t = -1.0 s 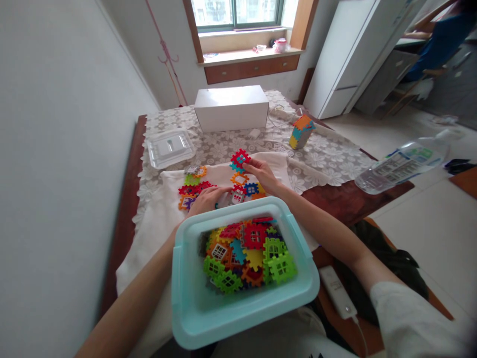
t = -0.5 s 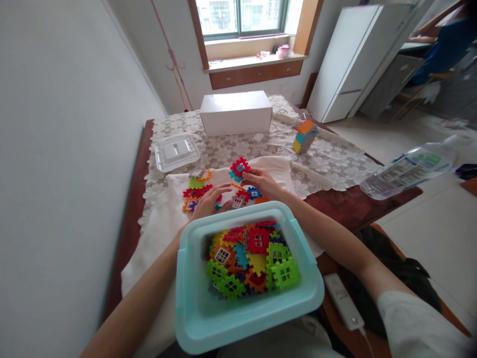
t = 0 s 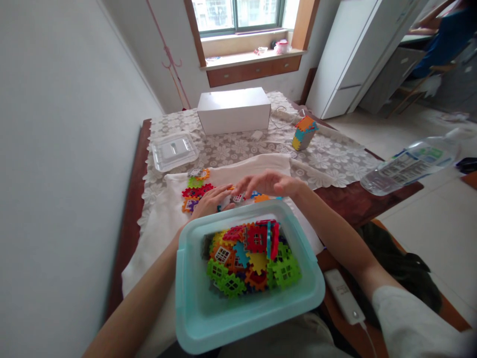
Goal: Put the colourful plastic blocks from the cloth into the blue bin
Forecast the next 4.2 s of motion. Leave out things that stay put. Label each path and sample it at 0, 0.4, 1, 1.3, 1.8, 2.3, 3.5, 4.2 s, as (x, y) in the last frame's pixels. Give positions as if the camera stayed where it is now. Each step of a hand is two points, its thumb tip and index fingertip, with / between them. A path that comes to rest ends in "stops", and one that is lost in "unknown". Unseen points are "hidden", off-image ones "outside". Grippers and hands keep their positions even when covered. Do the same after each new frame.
orange and red plastic blocks: (239, 191) (239, 192) (242, 190) (241, 190) (239, 186) (237, 185) (267, 233) (267, 233)
left hand: (233, 204)/(235, 193) (231, 205)/(234, 197) (231, 202)/(233, 200) (232, 203)/(232, 199) (231, 200)/(231, 189) (227, 195)/(225, 186) (229, 205)/(233, 198) (230, 209)/(233, 190)
right hand: (270, 191)/(248, 196) (239, 198)/(231, 189) (238, 198)/(232, 194) (238, 196)/(233, 194) (235, 192)/(231, 184) (234, 189)/(233, 184) (242, 197)/(237, 187) (242, 197)/(238, 191)

